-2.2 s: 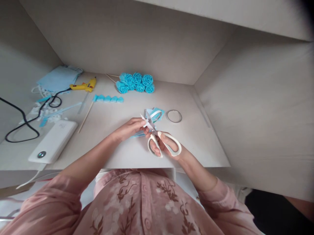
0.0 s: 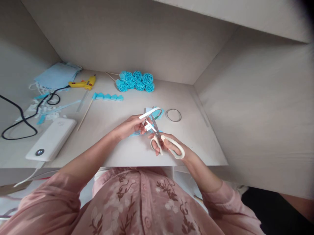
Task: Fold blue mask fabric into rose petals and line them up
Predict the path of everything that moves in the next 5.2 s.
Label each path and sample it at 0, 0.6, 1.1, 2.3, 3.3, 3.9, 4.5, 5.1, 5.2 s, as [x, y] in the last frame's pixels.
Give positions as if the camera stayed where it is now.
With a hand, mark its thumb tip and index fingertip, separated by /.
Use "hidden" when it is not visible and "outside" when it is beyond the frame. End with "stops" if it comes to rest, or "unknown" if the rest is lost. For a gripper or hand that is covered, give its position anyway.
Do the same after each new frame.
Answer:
white-handled scissors: [159, 136] [160, 135] [165, 134] [158, 146] [168, 130] [170, 128] [164, 133] [159, 135] [159, 135]
thin white tape roll: [152, 114] [154, 116] [155, 115] [148, 123] [141, 114] [145, 108] [148, 111] [146, 112] [144, 109]
left hand: [147, 117]/[150, 124] [149, 121]/[151, 131] [148, 119]/[152, 129] [149, 128]/[148, 129] [144, 112]/[148, 104] [146, 115]/[149, 119] [146, 111]/[147, 126] [140, 107]/[148, 122] [137, 103]/[147, 118]
right hand: [164, 140]/[150, 140] [163, 136]/[151, 138] [168, 133]/[153, 138] [152, 153]/[149, 150] [175, 127]/[155, 129] [179, 125]/[157, 129] [173, 130]/[150, 136] [167, 132]/[147, 139] [168, 132]/[147, 140]

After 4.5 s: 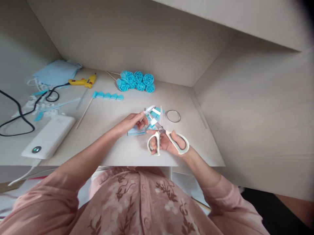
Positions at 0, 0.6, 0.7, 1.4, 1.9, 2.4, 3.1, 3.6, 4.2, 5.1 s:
white-handled scissors: [164, 133] [159, 135] [159, 135] [159, 127] [158, 127] [158, 130] [157, 127] [157, 129] [155, 130] [161, 125]
thin white tape roll: [149, 111] [147, 111] [144, 108] [134, 101] [135, 101] [134, 102] [123, 98] [134, 105] [135, 106] [139, 108]
left hand: [146, 111]/[147, 126] [141, 107]/[148, 122] [138, 103]/[147, 118] [132, 100]/[138, 102] [131, 101]/[135, 109] [142, 108]/[143, 106] [139, 106]/[136, 108] [147, 113]/[142, 115] [148, 115]/[141, 116] [150, 115]/[150, 111]
right hand: [173, 130]/[150, 135] [167, 132]/[147, 139] [168, 132]/[147, 139] [164, 124]/[148, 127] [164, 126]/[148, 130] [162, 127]/[146, 132] [161, 126]/[146, 128] [159, 128]/[146, 128] [157, 129]/[144, 129] [166, 122]/[150, 124]

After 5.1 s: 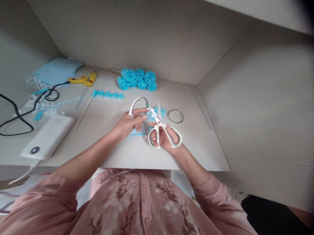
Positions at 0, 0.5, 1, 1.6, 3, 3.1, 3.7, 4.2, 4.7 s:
white-handled scissors: [161, 127] [172, 123] [165, 141] [163, 146] [166, 146] [167, 146] [169, 157] [172, 155] [171, 152]
thin white tape roll: [139, 108] [135, 105] [148, 111] [152, 121] [153, 121] [154, 121] [150, 133] [162, 131] [164, 125]
left hand: [150, 117]/[151, 112] [145, 112]/[143, 106] [147, 115]/[148, 122] [148, 124]/[148, 134] [147, 127]/[142, 138] [149, 126]/[144, 137] [151, 119]/[149, 134] [167, 135]/[157, 139] [169, 128]/[158, 133]
right hand: [167, 124]/[151, 126] [181, 122]/[161, 120] [176, 138]/[154, 147] [172, 144]/[152, 152] [173, 143]/[153, 150] [173, 144]/[153, 150] [169, 168]/[156, 156] [169, 164]/[157, 155] [164, 160]/[163, 154]

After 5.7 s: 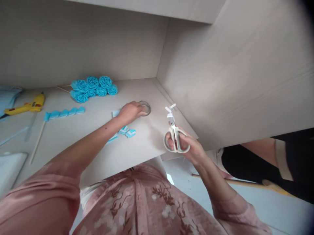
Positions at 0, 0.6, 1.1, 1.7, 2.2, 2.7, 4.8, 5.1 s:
white-handled scissors: [174, 129] [151, 129] [144, 139] [148, 120] [145, 121] stops
blue and white mask fabric piece: [113, 138] [113, 138] [113, 138] [113, 138] [113, 138] [113, 138] [113, 138] [106, 136]
right hand: [180, 133]/[171, 128] [156, 128]/[150, 130] [153, 136]/[147, 131] [156, 117]/[154, 117] [160, 111]/[157, 116] [163, 109]/[160, 115] unknown

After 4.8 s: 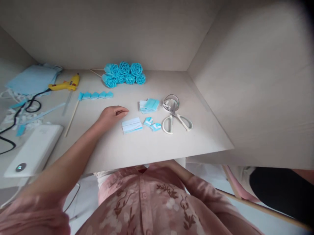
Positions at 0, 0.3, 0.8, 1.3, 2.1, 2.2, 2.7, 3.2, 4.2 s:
blue and white mask fabric piece: [132, 125] [131, 126] [131, 123] [132, 113] [129, 114] [126, 111] [128, 117] [117, 107] [123, 112]
left hand: [126, 113]/[127, 114] [129, 122]/[128, 121] [131, 117]/[128, 116] [132, 114]/[132, 104] [130, 111]/[129, 115] [129, 110]/[129, 112] [134, 116]/[133, 119] [125, 105]/[126, 110] [133, 113]/[133, 110]

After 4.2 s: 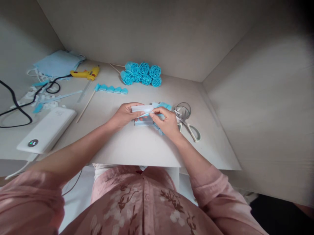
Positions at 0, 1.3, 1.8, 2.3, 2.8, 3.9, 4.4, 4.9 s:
blue and white mask fabric piece: [143, 110] [148, 109] [145, 108] [139, 102] [140, 103] [148, 110] [148, 108] [151, 118]
left hand: [148, 113]/[146, 110] [147, 112]/[145, 93] [145, 109]/[142, 114] [140, 101]/[136, 108] [140, 102]/[137, 109] [144, 105]/[141, 114] [146, 110]/[144, 117] [149, 118]/[142, 123]
right hand: [151, 114]/[151, 115] [149, 116]/[149, 100] [150, 114]/[150, 99] [191, 95]/[193, 85] [190, 96]/[191, 87] [147, 115]/[149, 101] [148, 113]/[150, 100] [144, 107]/[142, 93]

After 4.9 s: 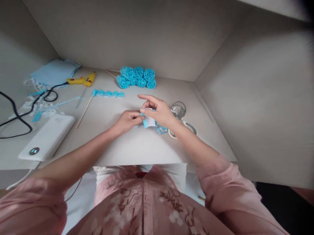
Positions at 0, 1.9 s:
blue and white mask fabric piece: [148, 118] [145, 113]

